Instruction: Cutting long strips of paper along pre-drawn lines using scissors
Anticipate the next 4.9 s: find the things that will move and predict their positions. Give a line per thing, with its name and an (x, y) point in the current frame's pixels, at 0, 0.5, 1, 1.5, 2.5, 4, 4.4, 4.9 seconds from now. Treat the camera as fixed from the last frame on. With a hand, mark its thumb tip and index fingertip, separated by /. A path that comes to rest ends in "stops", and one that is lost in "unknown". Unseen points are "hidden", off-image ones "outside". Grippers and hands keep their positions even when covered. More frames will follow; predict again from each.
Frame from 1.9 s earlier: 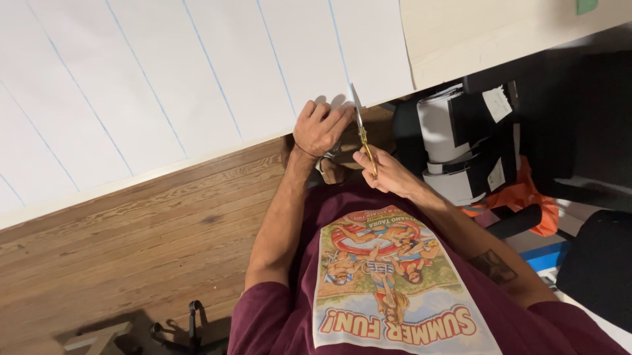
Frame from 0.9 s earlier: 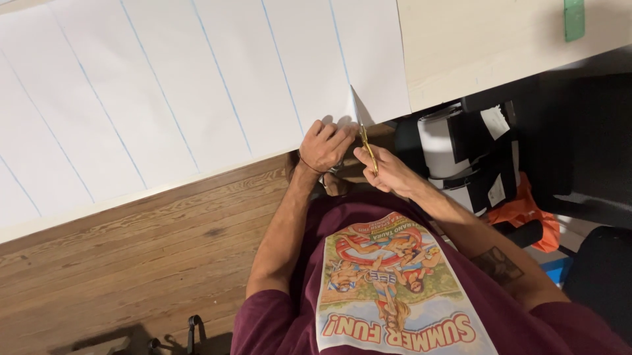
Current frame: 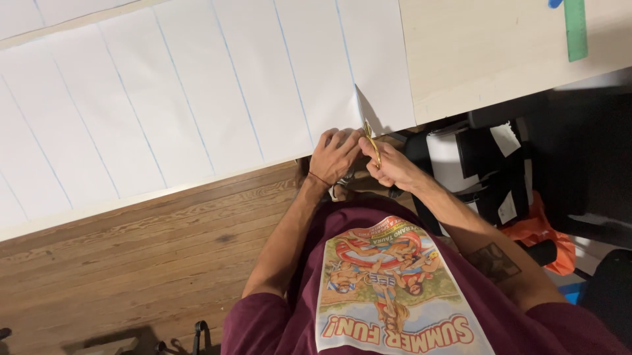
gold-handled scissors: (366, 127) (362, 113) (358, 100) (355, 84) (347, 53) outside (356, 12) (422, 128)
white paper strip: (379, 54) (379, 54) (379, 54) (379, 54) (379, 54) (379, 54) (379, 54) (429, 39)
left hand: (358, 146)/(360, 142) (354, 148)/(362, 142) (357, 148)/(361, 143) (357, 148)/(361, 143) (352, 148)/(368, 136) (354, 147)/(368, 135) (365, 149)/(372, 135) (403, 142)/(405, 118)
right hand: (359, 135)/(355, 151) (355, 126)/(356, 143) (352, 114)/(354, 132) (347, 96)/(358, 121) (340, 65)/(345, 85) (327, 3)/(339, 29) (354, 20)/(351, 49) (428, 146)/(412, 159)

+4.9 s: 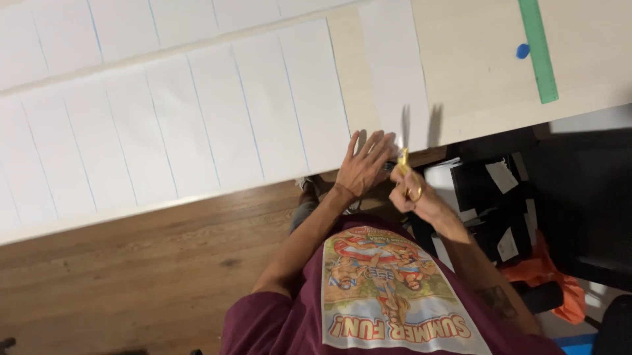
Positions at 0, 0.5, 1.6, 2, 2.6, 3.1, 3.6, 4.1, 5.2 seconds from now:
gold-handled scissors: (404, 155) (338, 202) (317, 195) (319, 195) (318, 190) (315, 183) (311, 175) (311, 167) (304, 149)
left hand: (390, 168)/(391, 146) (301, 177)/(295, 163) (298, 171)/(301, 168) (300, 170)/(302, 169) (301, 170)/(302, 168) (298, 172)/(299, 170) (299, 172)/(301, 169) (298, 174)/(301, 170) (305, 182)/(313, 175)
right hand: (409, 170)/(396, 182) (344, 218)/(338, 234) (312, 208)/(316, 224) (312, 208)/(316, 226) (313, 203)/(315, 218) (310, 196)/(312, 210) (305, 185)/(308, 200) (304, 177)/(300, 186) (296, 157)/(300, 172)

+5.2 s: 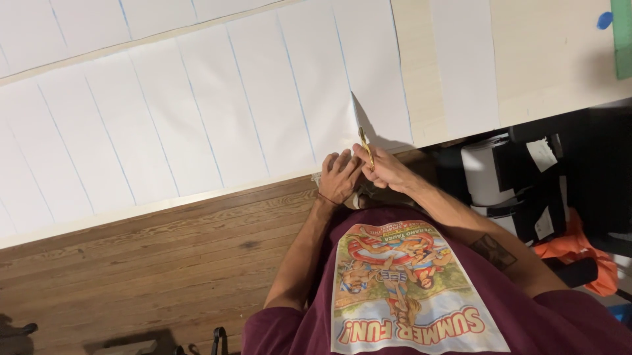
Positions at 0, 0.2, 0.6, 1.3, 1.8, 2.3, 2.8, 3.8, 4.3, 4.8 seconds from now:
gold-handled scissors: (361, 134) (360, 129) (357, 116) (351, 88) (346, 70) (342, 53) (339, 35) (380, 91) (506, 133) (511, 157)
white paper strip: (374, 71) (374, 71) (374, 71) (374, 71) (374, 71) (374, 71) (374, 71) (374, 71) (381, 52) (467, 62)
left hand: (359, 169)/(365, 160) (358, 169)/(365, 162) (360, 169)/(365, 160) (363, 167)/(369, 152) (361, 167)/(369, 152) (360, 168)/(369, 152) (362, 168)/(370, 153) (385, 157)/(377, 131) (389, 126)/(399, 107) (448, 135)/(459, 119)
right hand: (355, 143)/(355, 158) (354, 139)/(356, 155) (349, 123)/(354, 141) (345, 94)/(349, 115) (341, 79)/(346, 98) (335, 61)/(344, 80) (330, 41)/(341, 62) (388, 100)/(380, 120) (512, 141)/(489, 153) (518, 164)/(494, 175)

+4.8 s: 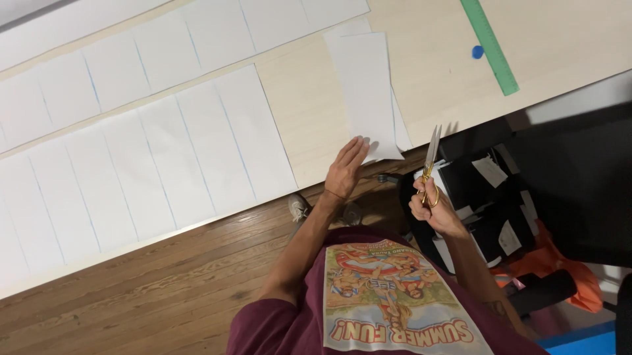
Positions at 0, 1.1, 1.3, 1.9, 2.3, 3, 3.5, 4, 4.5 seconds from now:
gold-handled scissors: (428, 171) (292, 224) (291, 228) (272, 224) (271, 225) (269, 224) (267, 220) (260, 210) (255, 204)
white paper strip: (368, 96) (354, 115) stops
left hand: (365, 157)/(370, 143) (255, 205)/(249, 196) (255, 203)/(252, 198) (240, 203)/(243, 203) (242, 204)/(246, 203) (241, 205)/(245, 204) stops
right hand: (433, 176)/(419, 189) (295, 233)/(304, 252) (291, 239)/(301, 255) (269, 239)/(276, 253) (266, 239)/(274, 253) (264, 236)/(271, 251) (263, 232)/(269, 247) (254, 221)/(259, 234) (248, 214)/(253, 226)

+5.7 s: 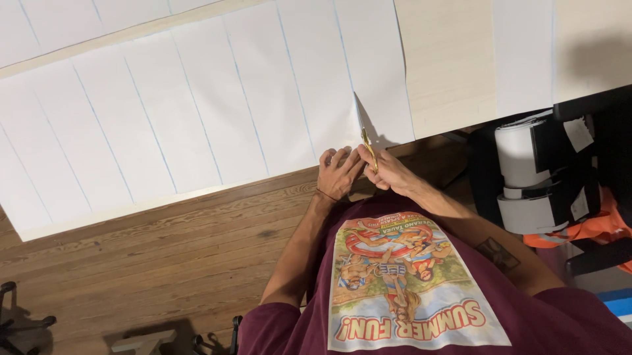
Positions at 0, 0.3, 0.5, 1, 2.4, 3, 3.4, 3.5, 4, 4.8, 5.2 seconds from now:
gold-handled scissors: (364, 135) (362, 127) (361, 120) (356, 101) (343, 48) (336, 23) (339, 17) (349, 20) (464, 71) (584, 82) (588, 95)
white paper strip: (376, 67) (376, 67) (376, 67) (376, 67) (376, 67) (376, 67) (376, 67) (376, 67) (378, 68) (501, 38) (523, 30)
left hand: (359, 163)/(366, 155) (358, 164)/(366, 157) (356, 165)/(366, 157) (356, 164)/(367, 154) (357, 161)/(370, 146) (358, 162)/(369, 149) (361, 164)/(371, 149) (363, 163)/(371, 149) (412, 144)/(408, 141) (493, 103)/(490, 85) (492, 125)/(500, 101)
right hand: (358, 143)/(355, 159) (357, 139)/(356, 155) (355, 131)/(356, 149) (349, 110)/(352, 128) (335, 51)/(346, 74) (328, 28)/(340, 52) (332, 25)/(340, 48) (342, 26)/(346, 50) (436, 101)/(452, 94) (539, 91)/(558, 89) (553, 93)/(574, 98)

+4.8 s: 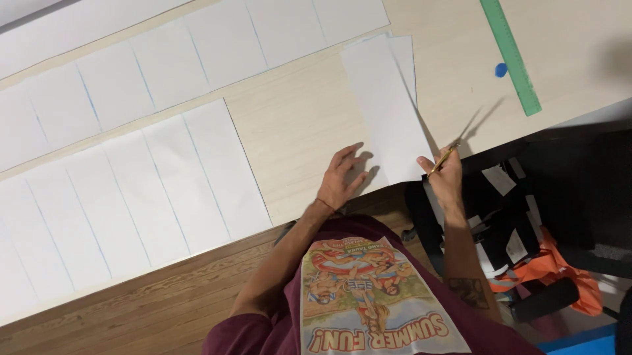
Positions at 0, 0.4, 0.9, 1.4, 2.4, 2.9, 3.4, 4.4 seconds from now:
gold-handled scissors: (453, 146) (458, 157) (442, 116) (306, 202) (246, 254) (250, 254) (245, 254) (240, 252)
white paper strip: (393, 110) (395, 109) (387, 137) stops
left hand: (370, 175)/(366, 159) (385, 189)/(385, 169) (352, 205)/(352, 189) (232, 242)/(231, 241) (211, 243)/(212, 243) (210, 243)/(213, 241) (211, 243)/(215, 240) (212, 245)/(218, 242)
right hand: (419, 156)/(438, 152) (428, 158)/(450, 160) (418, 121)/(433, 115) (305, 215)/(312, 235) (241, 270)/(249, 282) (246, 269)/(253, 281) (242, 270)/(249, 282) (234, 267)/(242, 277)

